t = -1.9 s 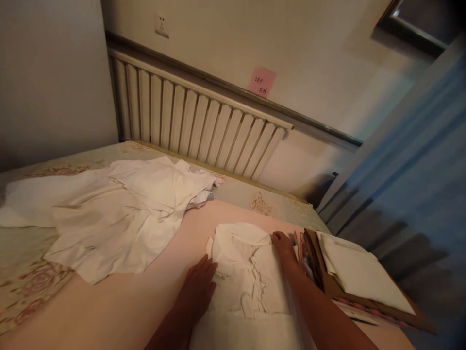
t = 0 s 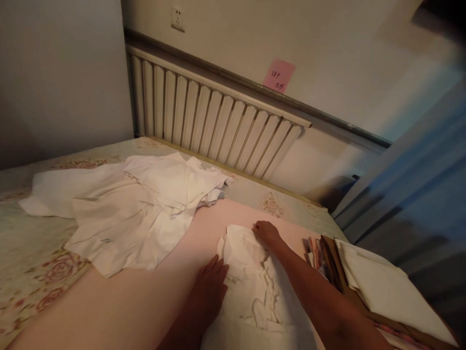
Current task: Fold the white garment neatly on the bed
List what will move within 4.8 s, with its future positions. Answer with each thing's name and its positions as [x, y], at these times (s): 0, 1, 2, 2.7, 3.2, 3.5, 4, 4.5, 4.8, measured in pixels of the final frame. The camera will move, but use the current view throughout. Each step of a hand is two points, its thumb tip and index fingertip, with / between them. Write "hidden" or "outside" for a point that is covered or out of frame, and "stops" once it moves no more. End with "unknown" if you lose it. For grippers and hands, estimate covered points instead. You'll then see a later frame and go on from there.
white ruffled blouse: [255, 292] [254, 296] [251, 299] [249, 300] [248, 301] [247, 302] [252, 296] [255, 284] [255, 281]
left hand: [218, 286]/[228, 268] [219, 287]/[229, 269] [221, 285]/[229, 271] [221, 284]/[229, 270] [222, 284]/[229, 270] [221, 285]/[229, 271] [219, 286]/[230, 268] [223, 264]/[221, 247] [231, 220]/[225, 217]
right hand: [254, 228]/[255, 231] [241, 235]/[238, 232] [251, 252]/[247, 248] [245, 252]/[244, 242] [246, 259]/[244, 259] [244, 260]/[241, 260] [244, 247]/[246, 257] [247, 248]/[245, 252] [247, 249]/[245, 252]

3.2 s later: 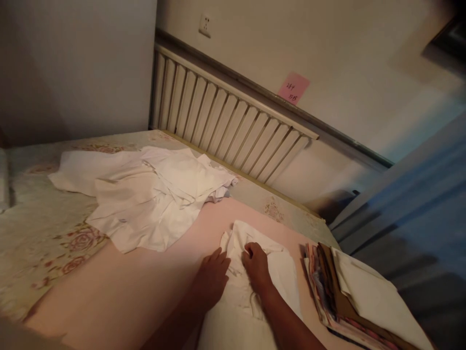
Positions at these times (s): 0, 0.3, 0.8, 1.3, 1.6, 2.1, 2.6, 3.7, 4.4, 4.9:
white ruffled blouse: [248, 292] [247, 292] [251, 288] [255, 277] [254, 274] [254, 276] [257, 276] [260, 277] stops
left hand: [225, 273]/[232, 262] [224, 274]/[231, 262] [221, 275]/[232, 260] [227, 255]/[225, 240] [237, 216]/[231, 213] [244, 227]/[240, 224] [253, 228]/[248, 221] unknown
right hand: [248, 254]/[246, 254] [246, 255]/[243, 255] [247, 243]/[248, 252] [249, 244]/[248, 248] [249, 245]/[247, 248] [251, 247]/[249, 248] [249, 248]/[247, 248] [251, 245]/[251, 247] [249, 245]/[250, 246] [254, 240]/[252, 245]

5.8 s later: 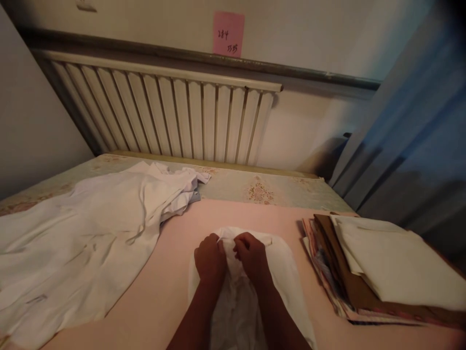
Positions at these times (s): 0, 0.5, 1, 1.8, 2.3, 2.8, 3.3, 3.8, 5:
white ruffled blouse: [245, 295] [254, 295] [254, 295] [255, 297] stops
left hand: [219, 241]/[219, 245] [218, 241]/[220, 244] [213, 242]/[218, 242] [215, 246]/[217, 237] [217, 244]/[219, 243] [215, 242]/[217, 233] [222, 238]/[224, 239] [219, 237]/[222, 240] [214, 240]/[216, 242]
right hand: [237, 240]/[236, 246] [266, 231]/[259, 227] [267, 238]/[272, 244] [276, 245]/[280, 244] [274, 249]/[273, 247] [270, 243]/[280, 250] [273, 245]/[275, 248] [273, 239]/[278, 245] [266, 233]/[267, 235]

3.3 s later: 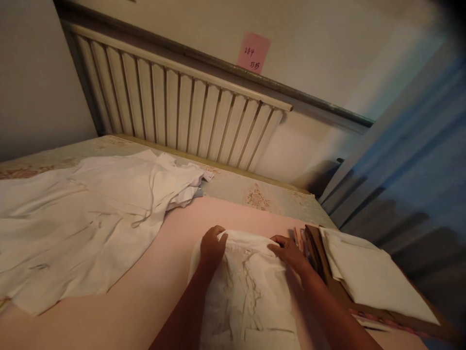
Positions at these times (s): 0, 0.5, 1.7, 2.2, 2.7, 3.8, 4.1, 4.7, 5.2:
left hand: [223, 234]/[225, 235] [222, 232]/[224, 235] [215, 235]/[216, 237] [217, 234]/[217, 236] [210, 231]/[213, 228] [212, 235]/[217, 232] [217, 233]/[219, 234] [219, 232]/[219, 235] [212, 231]/[218, 229]
right hand: [270, 245]/[271, 249] [269, 240]/[273, 246] [262, 235]/[263, 238] [226, 234]/[219, 231] [229, 229]/[223, 230] [227, 229]/[221, 226] [231, 242]/[231, 244] [233, 270]/[231, 274] [221, 286]/[217, 287]

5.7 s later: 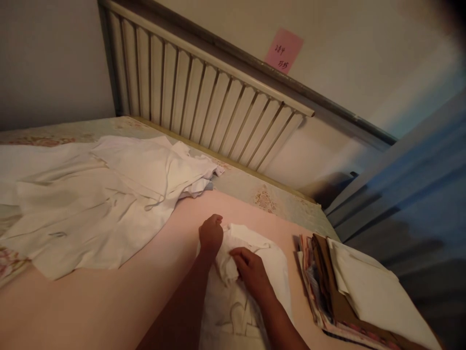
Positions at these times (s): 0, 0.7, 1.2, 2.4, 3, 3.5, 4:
white ruffled blouse: [243, 291] [243, 296] [236, 304] [225, 311] [226, 310] [228, 312] [227, 316]
left hand: [215, 223]/[222, 219] [217, 231]/[222, 223] [203, 254]/[211, 242] [209, 268]/[218, 261] [198, 273]/[208, 267] stops
right hand: [236, 257]/[229, 257] [227, 262]/[225, 258] [225, 258]/[224, 255] [233, 264]/[228, 266] [241, 261]/[235, 264] [254, 257]/[248, 245] [237, 268]/[231, 258]

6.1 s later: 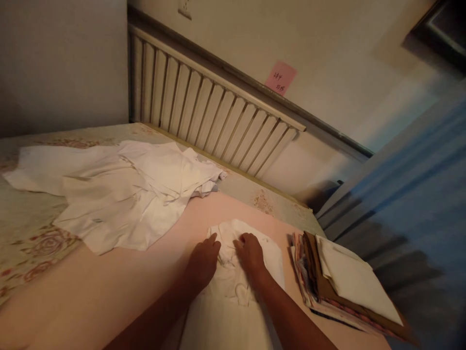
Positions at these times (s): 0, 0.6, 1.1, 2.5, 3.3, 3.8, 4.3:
left hand: [211, 254]/[218, 251] [210, 255]/[218, 251] [211, 255]/[218, 251] [214, 247]/[211, 231] [224, 264]/[222, 247] [224, 264]/[223, 246] [213, 251]/[216, 244]
right hand: [238, 241]/[239, 242] [241, 239]/[242, 241] [243, 241]/[241, 237] [227, 245]/[227, 241] [232, 223]/[229, 224] [220, 225]/[214, 225] [221, 220]/[215, 221]

